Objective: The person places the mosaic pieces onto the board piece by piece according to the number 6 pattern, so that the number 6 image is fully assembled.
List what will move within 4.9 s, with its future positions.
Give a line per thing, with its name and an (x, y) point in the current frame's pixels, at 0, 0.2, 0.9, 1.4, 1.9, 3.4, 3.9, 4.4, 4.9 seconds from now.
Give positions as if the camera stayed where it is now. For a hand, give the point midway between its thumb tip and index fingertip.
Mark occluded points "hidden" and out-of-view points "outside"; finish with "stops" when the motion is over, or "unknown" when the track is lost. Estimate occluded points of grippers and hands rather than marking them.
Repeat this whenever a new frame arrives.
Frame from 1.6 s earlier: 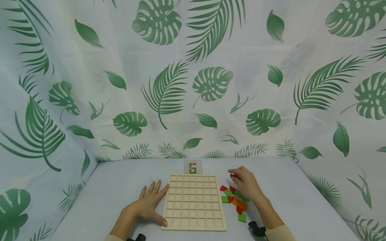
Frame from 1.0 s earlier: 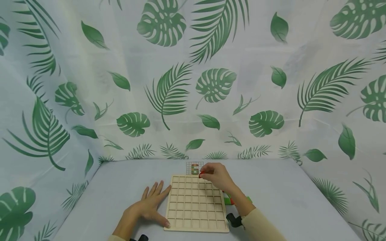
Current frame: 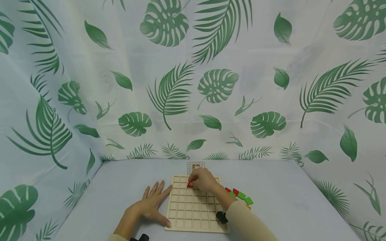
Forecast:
orange square mosaic piece: (241, 206) (241, 206) (241, 206) (241, 206) (241, 206) (241, 206) (241, 206) (241, 205) (231, 177)
right hand: (196, 182) (196, 183) (195, 185) (195, 185) (205, 177) (242, 197) (245, 203) (245, 202) (235, 177)

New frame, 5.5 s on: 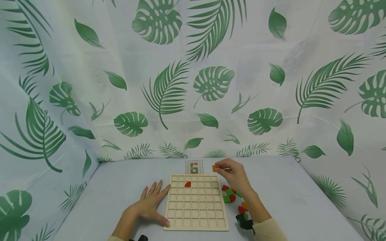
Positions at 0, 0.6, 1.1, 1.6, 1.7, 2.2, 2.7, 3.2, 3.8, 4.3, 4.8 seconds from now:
orange square mosaic piece: (216, 168) (205, 171) (195, 175) (194, 182) stops
right hand: (221, 167) (211, 171) (202, 175) (200, 181) (201, 181) (202, 182) (201, 183) (201, 183) (204, 175) (212, 173) (220, 176)

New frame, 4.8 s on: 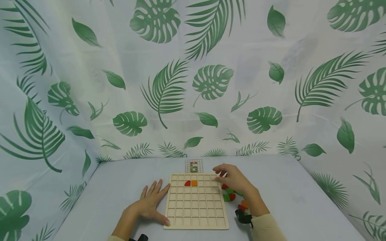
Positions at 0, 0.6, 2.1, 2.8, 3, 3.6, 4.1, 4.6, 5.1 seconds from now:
red quarter-circle mosaic piece: (224, 187) (224, 187) (223, 169) (219, 162) (215, 162) (204, 165) (202, 172) (201, 179) (201, 182)
right hand: (220, 174) (228, 182) (228, 170) (225, 161) (221, 161) (211, 164) (209, 170) (207, 179) (207, 181)

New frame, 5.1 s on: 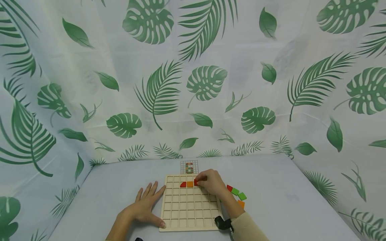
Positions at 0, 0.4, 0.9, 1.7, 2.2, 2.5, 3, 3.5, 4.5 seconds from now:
right hand: (203, 181) (202, 183) (202, 184) (209, 176) (218, 174) (222, 177) (223, 183) (227, 193) (228, 198)

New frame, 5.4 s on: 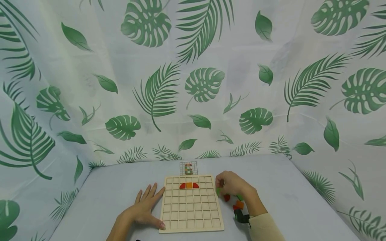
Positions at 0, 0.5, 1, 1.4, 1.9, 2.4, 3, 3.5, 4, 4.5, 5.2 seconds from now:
green square mosaic piece: (218, 191) (210, 181) (203, 177) (196, 171) (188, 172) (181, 181) (184, 188) (184, 191) stops
right hand: (225, 192) (216, 179) (209, 176) (201, 170) (193, 171) (188, 179) (190, 187) (190, 190) (189, 192) (188, 192) (188, 188)

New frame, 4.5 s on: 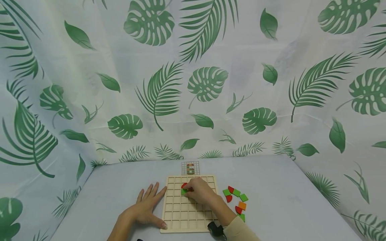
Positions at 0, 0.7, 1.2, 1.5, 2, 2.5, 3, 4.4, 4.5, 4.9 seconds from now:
right hand: (190, 192) (190, 188) (199, 179) (204, 177) (216, 176) (227, 183) (236, 187) (248, 203) stops

